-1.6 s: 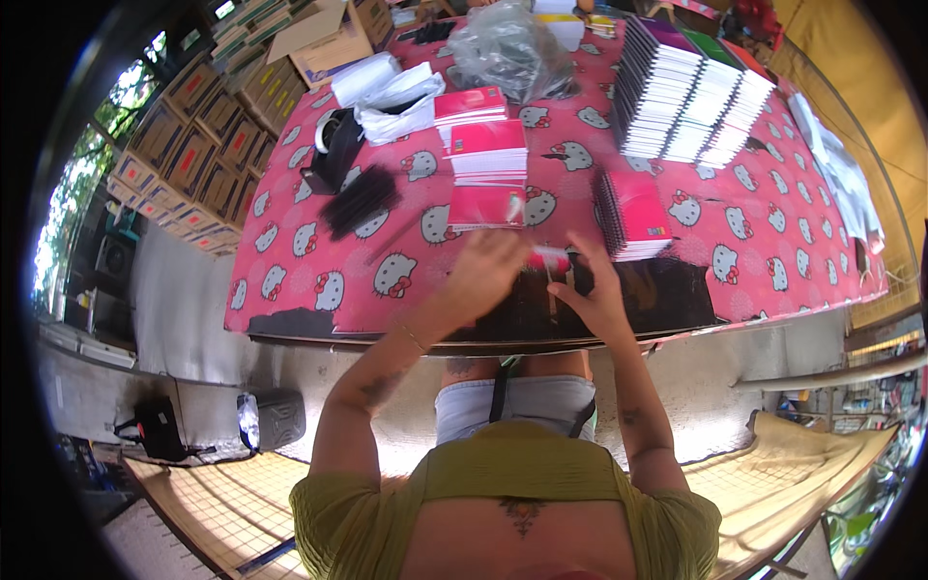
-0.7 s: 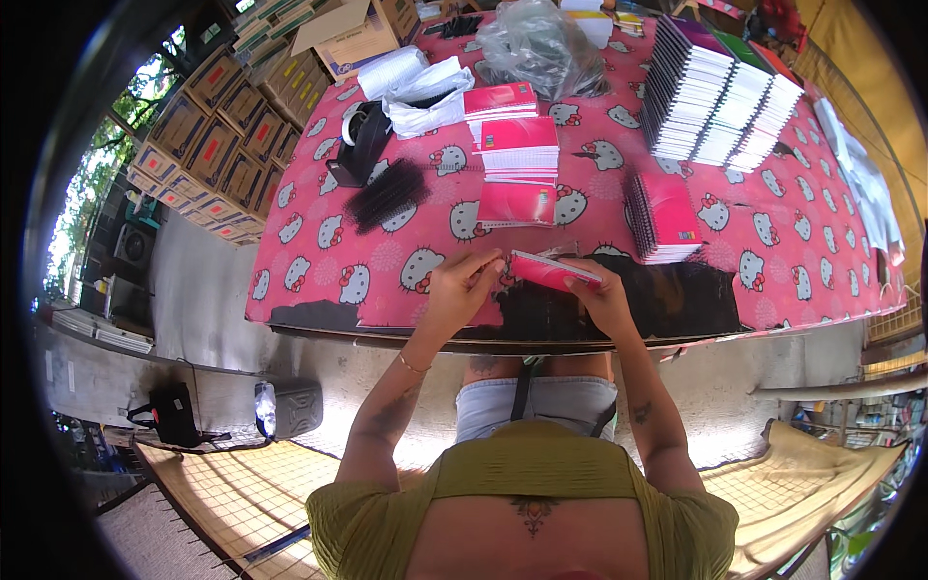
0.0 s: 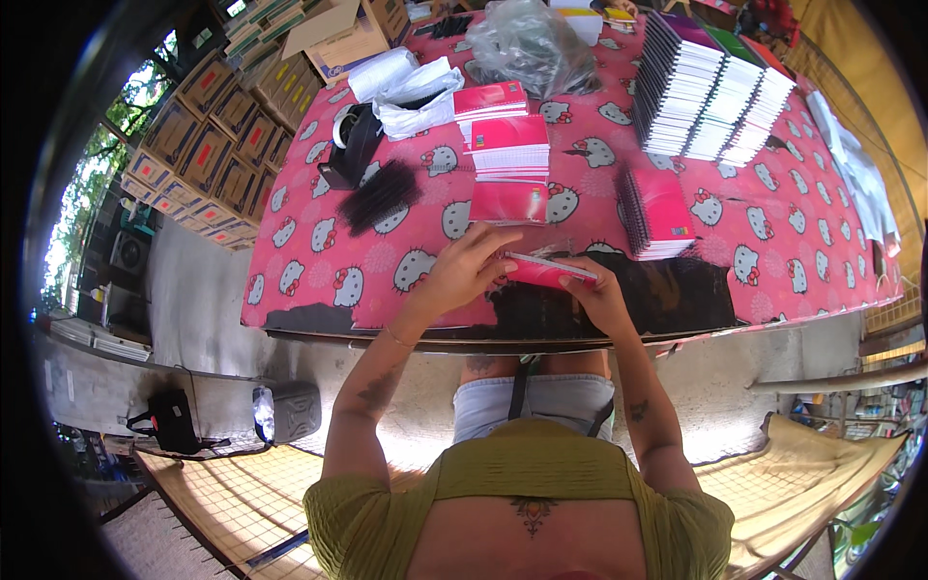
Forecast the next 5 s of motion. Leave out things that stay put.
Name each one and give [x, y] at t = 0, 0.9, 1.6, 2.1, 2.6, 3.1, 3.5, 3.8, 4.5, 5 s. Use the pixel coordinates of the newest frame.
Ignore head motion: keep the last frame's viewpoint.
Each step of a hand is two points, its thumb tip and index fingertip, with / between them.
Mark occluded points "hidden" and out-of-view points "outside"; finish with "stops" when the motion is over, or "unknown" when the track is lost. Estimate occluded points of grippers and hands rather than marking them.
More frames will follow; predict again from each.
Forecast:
pink notebook: [550, 271] [555, 284] [556, 290] [554, 298] [553, 294] [556, 288] [546, 296] stops
left hand: [513, 261]/[512, 242] [521, 265]/[521, 241] [522, 284]/[515, 271] [519, 288]/[514, 274] [520, 291]/[524, 252] [549, 302]/[518, 246] [542, 326]/[525, 280] [530, 289]/[535, 270] [553, 304]/[519, 248] [534, 284]/[532, 274]
right hand: [562, 280]/[556, 266] [567, 294]/[560, 274] [574, 300]/[562, 280] [571, 306]/[560, 287] [571, 301]/[562, 282] [560, 293]/[554, 273] [554, 299]/[546, 281] stops

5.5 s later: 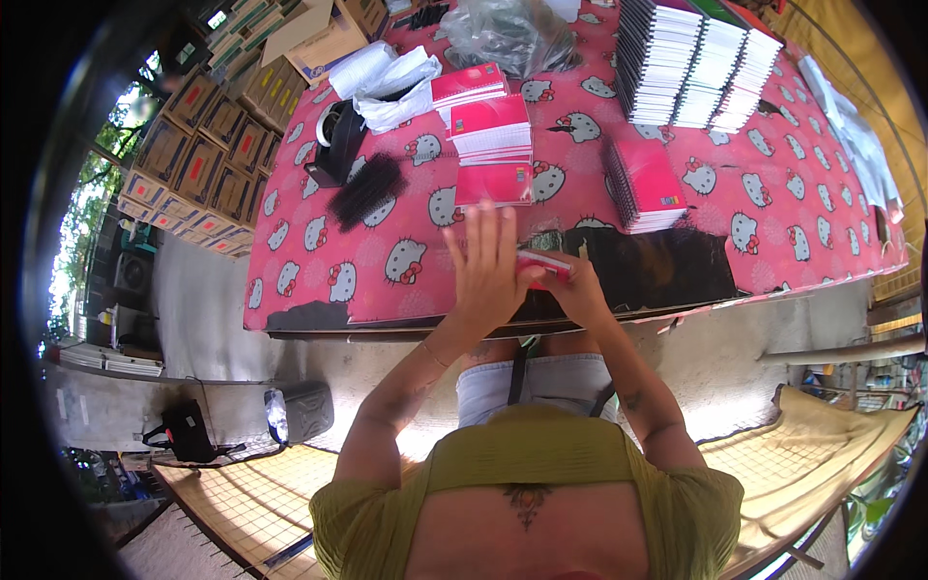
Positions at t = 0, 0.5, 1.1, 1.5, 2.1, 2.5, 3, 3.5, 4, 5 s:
pink notebook: [536, 267] [532, 269] [539, 268] [544, 269] [549, 271] [550, 271] [572, 224] [649, 168] stops
pink notebook: [494, 183] [494, 183] [494, 183] [494, 183] [494, 183] [494, 183] [494, 183] [502, 184] [496, 188] [546, 256]
black spiral binding coil: [502, 251] [505, 258] [507, 258] [506, 259] [507, 258] [507, 256] [590, 232] [625, 175] stops
left hand: [544, 269]/[499, 213] [550, 290]/[516, 232] [560, 295]/[530, 235] [544, 272]/[543, 253] [548, 271]/[544, 260] [544, 267]/[540, 258] [559, 243]/[562, 220] [502, 200]/[500, 176] [488, 202]/[489, 186] [464, 237]/[468, 223]
right hand: [535, 272]/[527, 255] [535, 277]/[523, 257] [536, 276]/[528, 256] [535, 277]/[532, 259] [572, 266]/[564, 259] [568, 268]/[567, 260] [565, 268]/[576, 225] [661, 169]/[677, 147] [579, 230]/[586, 184] [555, 266]/[545, 246]

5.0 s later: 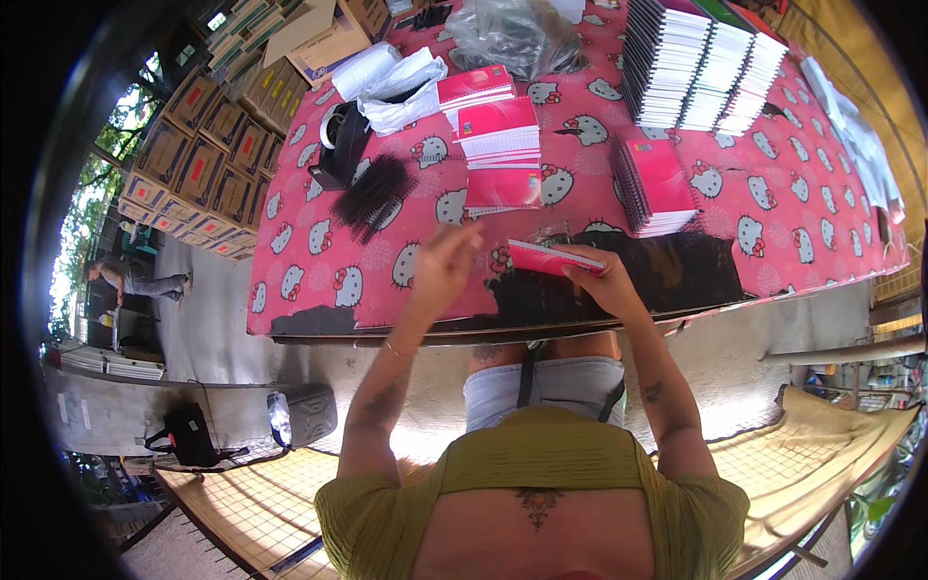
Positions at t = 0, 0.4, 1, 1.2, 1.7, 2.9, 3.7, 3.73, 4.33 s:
pink notebook: [555, 260] [553, 262] [555, 261] [554, 264] [559, 274] [555, 271] [566, 275] stops
black spiral binding coil: [438, 249] [461, 260] hidden hidden hidden [511, 256] [528, 267] stops
left hand: [473, 241]/[477, 227] [500, 257]/[500, 245] [517, 242]/[516, 226] [519, 249]/[513, 209] [529, 265]/[514, 226] [573, 325]/[553, 269] [566, 279]/[566, 256] [569, 278]/[567, 257] [571, 276]/[567, 263]
right hand: [565, 270]/[555, 249] [564, 272]/[553, 252] [564, 270]/[554, 249] [565, 270]/[554, 248] [569, 278]/[559, 256] [564, 279]/[554, 257] [556, 286]/[552, 269] [556, 285]/[551, 268] [596, 274]/[591, 265]

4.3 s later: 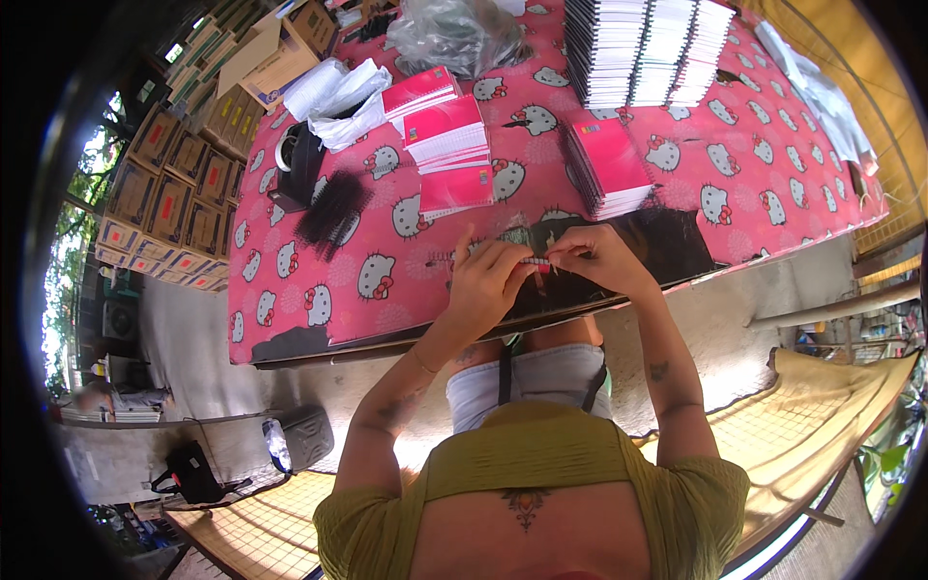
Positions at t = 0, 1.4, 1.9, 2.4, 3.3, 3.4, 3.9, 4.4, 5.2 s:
pink notebook: [531, 264] [611, 155] stops
pink notebook: [455, 190] [455, 186] [501, 295] [506, 259] [505, 262] [503, 260] [502, 261] [497, 261] [495, 265]
black spiral binding coil: [487, 262] [585, 161] stops
left hand: [532, 268]/[526, 256] [475, 205]/[465, 177] [493, 318]/[499, 286] [487, 272]/[487, 242] [349, 136]/[346, 134] [354, 136]/[346, 138] [358, 155]/[366, 152] [445, 267]/[443, 255] [460, 255]/[457, 251]
right hand: [557, 263]/[551, 255] [657, 213]/[666, 186] [531, 320]/[517, 285] [527, 265]/[533, 232] [521, 268]/[516, 253] stops

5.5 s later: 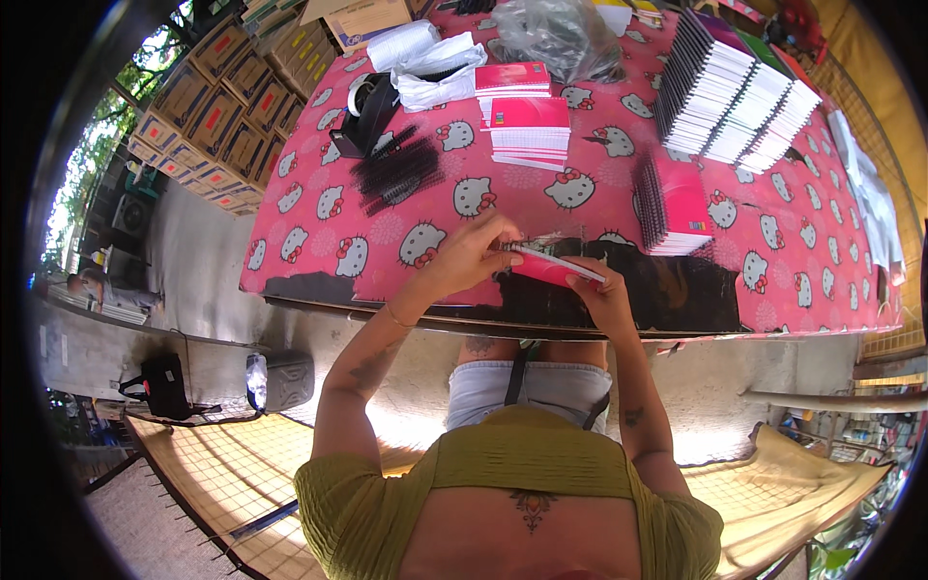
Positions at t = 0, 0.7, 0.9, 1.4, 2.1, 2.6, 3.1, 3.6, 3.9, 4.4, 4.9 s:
pink notebook: [554, 268] [555, 269] [556, 270] [573, 259] [573, 260] [573, 260] [569, 271] [563, 268] [558, 278] [559, 282] [549, 277]
black spiral binding coil: [490, 246] [488, 246] [491, 248] [486, 233] [479, 213] hidden hidden hidden hidden hidden hidden
left hand: [519, 255]/[519, 232] [511, 244]/[511, 238] [511, 245]/[508, 248] [505, 234]/[509, 235] [495, 219]/[495, 201] [514, 237]/[508, 238] [531, 253]/[533, 240] [539, 247]/[539, 214] [528, 258]/[530, 248] [530, 267]/[531, 257] [525, 265]/[527, 245]
right hand: [568, 278]/[563, 261] [567, 276]/[563, 259] [570, 277]/[566, 262] [585, 272]/[583, 257] [582, 272]/[581, 254] [584, 271]/[581, 254] [580, 277]/[577, 261] [573, 276]/[571, 253] [574, 281]/[569, 260] stops

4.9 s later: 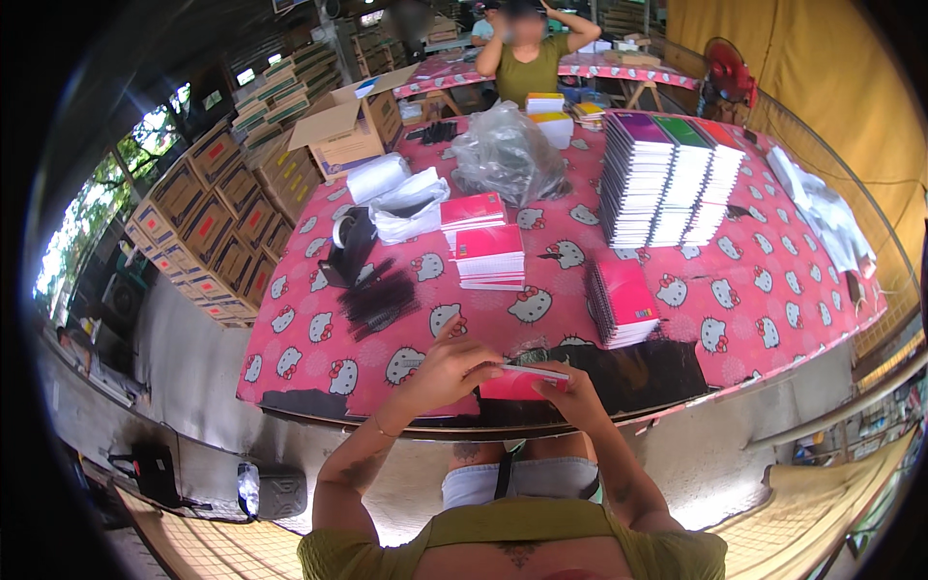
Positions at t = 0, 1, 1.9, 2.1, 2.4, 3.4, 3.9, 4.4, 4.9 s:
pink notebook: [519, 383] [535, 379] [515, 372] [517, 374] [516, 375] [550, 350] [629, 287] stops
stack of unbound pink notebooks: [490, 257] [490, 257] [490, 257] [490, 257] [490, 257] [490, 257] [490, 257] [490, 257] [515, 256]
black spiral binding coil: hidden [489, 363] [505, 361] [501, 362] [501, 367] [542, 346] [607, 292] stops
left hand: [496, 375]/[496, 358] [538, 386]/[511, 333] [543, 418]/[530, 369] [549, 415]/[535, 363] [547, 408]/[533, 361] [545, 354]/[545, 332] [512, 325]/[516, 311] [489, 261]/[491, 247] [485, 249]/[472, 237]
right hand: [537, 385]/[529, 368] [533, 383]/[527, 366] [530, 378]/[525, 360] [530, 384]/[523, 367] [527, 387]/[524, 368] [564, 359]/[577, 323] [643, 282]/[652, 263] [616, 297]/[618, 275] [524, 285]/[544, 260]

